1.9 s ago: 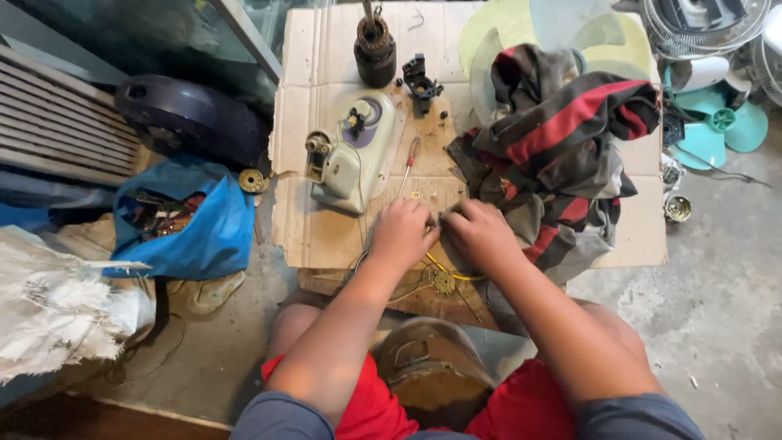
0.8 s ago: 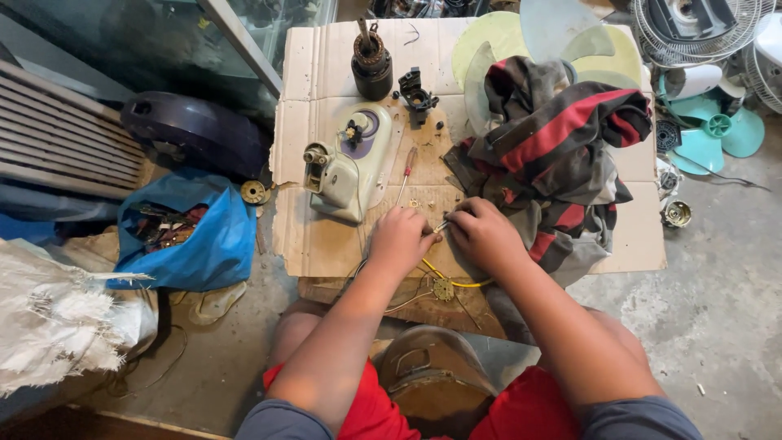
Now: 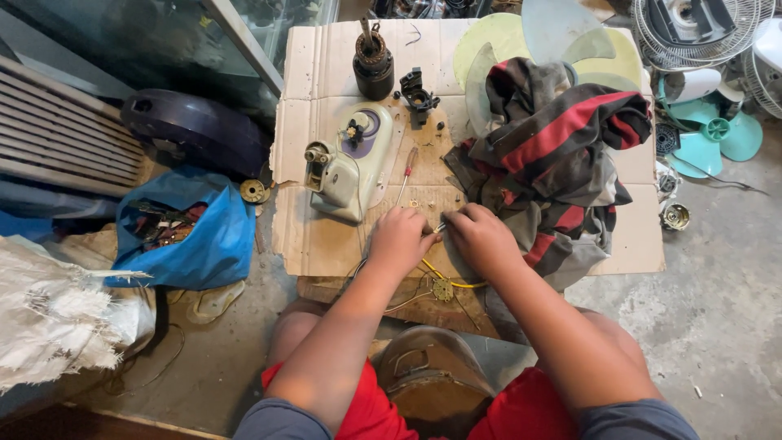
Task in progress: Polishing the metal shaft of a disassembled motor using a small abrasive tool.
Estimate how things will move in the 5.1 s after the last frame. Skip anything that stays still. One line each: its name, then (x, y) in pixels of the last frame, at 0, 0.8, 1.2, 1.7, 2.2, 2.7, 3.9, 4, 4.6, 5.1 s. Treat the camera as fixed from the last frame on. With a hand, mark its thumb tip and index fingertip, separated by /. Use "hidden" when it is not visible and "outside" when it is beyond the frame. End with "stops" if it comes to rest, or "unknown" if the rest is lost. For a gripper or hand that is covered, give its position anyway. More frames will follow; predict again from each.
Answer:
small dark sandpaper piece: hidden hidden (458, 220) (454, 221) hidden hidden hidden (432, 234) (433, 233) (442, 223)
right hand: (452, 226)/(448, 218) (441, 238)/(436, 236) (460, 224)/(462, 228) (459, 231)/(455, 226) (448, 249)/(439, 235) (455, 223)/(454, 219) (456, 223)/(455, 217) (437, 240)/(438, 233) (438, 239)/(438, 230) (444, 237)/(442, 228)

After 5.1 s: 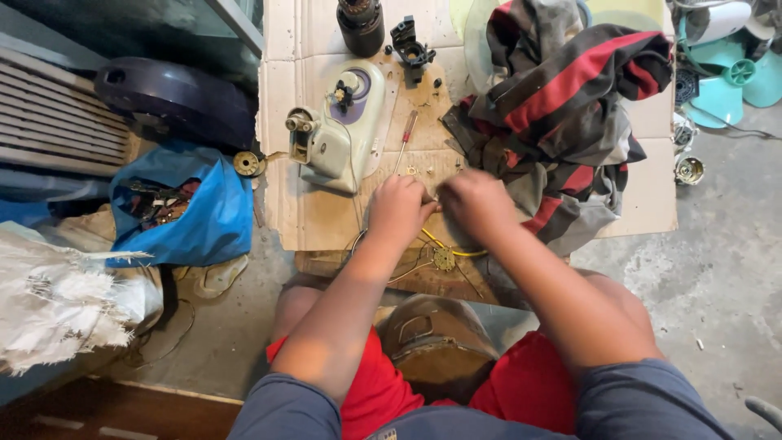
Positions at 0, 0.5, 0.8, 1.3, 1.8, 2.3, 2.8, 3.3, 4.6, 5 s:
metal motor shaft: (434, 199) (443, 187) (441, 189) (443, 188) (444, 188) (442, 192) (445, 196) (451, 172) (436, 180) (435, 182)
small dark sandpaper piece: (446, 183) (456, 171) (457, 172) (459, 172) (459, 169) (449, 182) (488, 141) (489, 136) hidden hidden
left hand: (434, 209)/(423, 204) (435, 207)/(423, 202) (434, 207)/(422, 202) (435, 209)/(424, 203) (435, 209)/(424, 205) (435, 209)/(425, 201) (437, 205)/(430, 199) (442, 189)/(444, 183) (430, 200)/(431, 178) (431, 196)/(429, 181)
right hand: (448, 198)/(446, 189) (459, 178)/(462, 172) (458, 186)/(461, 179) (463, 181)/(466, 173) (465, 181)/(469, 174) (451, 185)/(454, 182) (491, 146)/(493, 140) (493, 142)/(497, 136) (462, 173)/(459, 165) (462, 173)/(458, 174)

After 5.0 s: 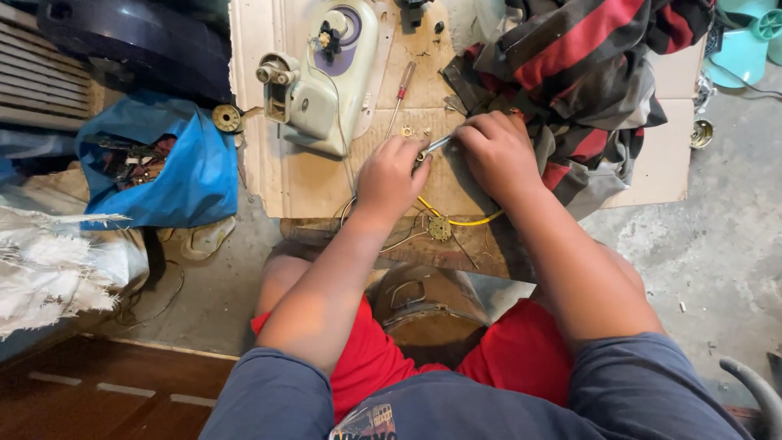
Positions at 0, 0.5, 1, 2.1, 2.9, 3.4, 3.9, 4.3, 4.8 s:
left hand: (429, 162)/(427, 145) (434, 151)/(429, 155) stops
right hand: (465, 136)/(460, 137) (466, 130)/(459, 134) (452, 131)/(454, 140) (444, 138)/(439, 143) (451, 135)/(450, 143) (451, 133)/(448, 141) (452, 128)/(452, 140) (438, 133)/(445, 146) (445, 133)/(445, 145)

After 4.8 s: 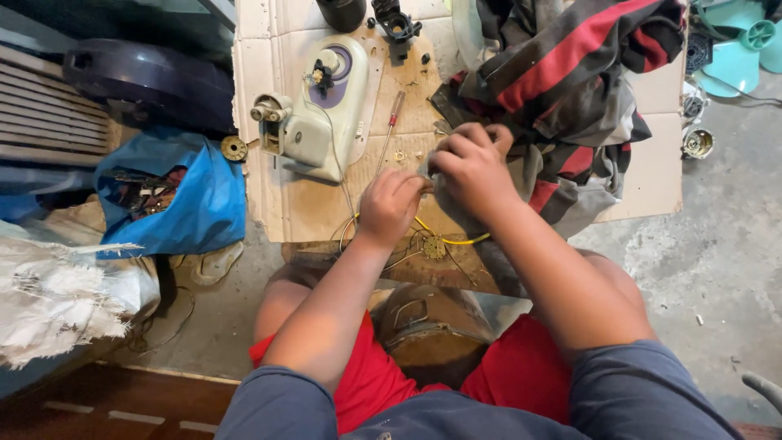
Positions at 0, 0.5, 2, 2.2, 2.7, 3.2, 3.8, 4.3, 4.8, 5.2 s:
small dark sandpaper piece: hidden hidden (481, 113) (471, 123) (447, 154) hidden hidden hidden hidden hidden
right hand: (435, 159)/(436, 170) (433, 158)/(433, 173) (490, 111)/(488, 114) (471, 126)/(479, 130) (448, 154)/(447, 148) (438, 158)/(443, 168) (435, 158)/(438, 170) (436, 155)/(440, 168) (433, 162)/(435, 174) (449, 146)/(451, 159)

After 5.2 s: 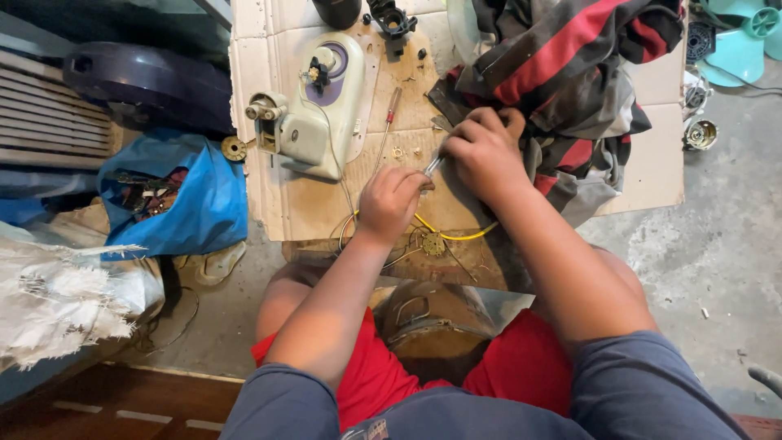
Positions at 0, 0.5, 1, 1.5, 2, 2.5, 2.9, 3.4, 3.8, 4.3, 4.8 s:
right hand: (448, 141)/(451, 154) (444, 142)/(446, 154) (436, 155)/(440, 164) (430, 158)/(434, 170) (423, 168)/(439, 167) (431, 165)/(432, 173) (446, 149)/(444, 156) (451, 152)/(449, 153) (438, 165)/(435, 175) (428, 171)/(433, 176) (433, 164)/(433, 176)

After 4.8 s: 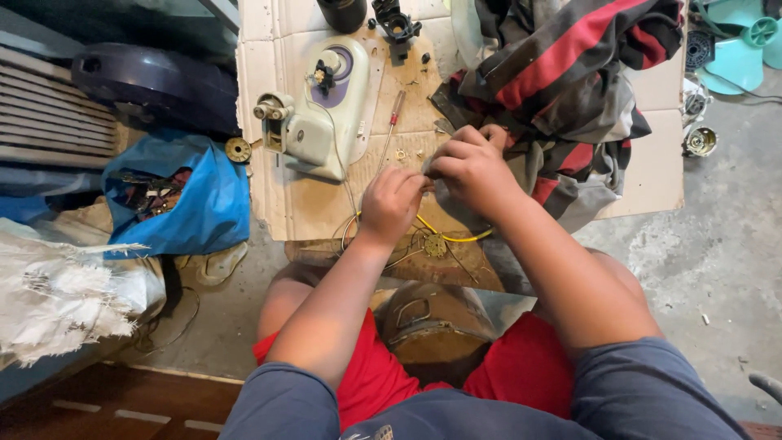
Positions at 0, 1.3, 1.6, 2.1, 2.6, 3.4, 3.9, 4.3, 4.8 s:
metal motor shaft: (429, 175) (429, 178) (430, 178) (429, 178) (436, 156) stops
left hand: (422, 178)/(426, 179) (421, 180)/(426, 181) (421, 180)/(426, 181) (424, 180)/(427, 182) (423, 179)/(428, 182) (426, 182)/(425, 186) (416, 171)/(408, 174) stops
right hand: (436, 167)/(436, 178) (435, 166)/(435, 180) (437, 167)/(438, 178) (430, 173)/(437, 183) (468, 133)/(460, 136) (457, 143)/(456, 125) (452, 150)/(453, 140) (466, 156)/(457, 148) (464, 153)/(460, 147)

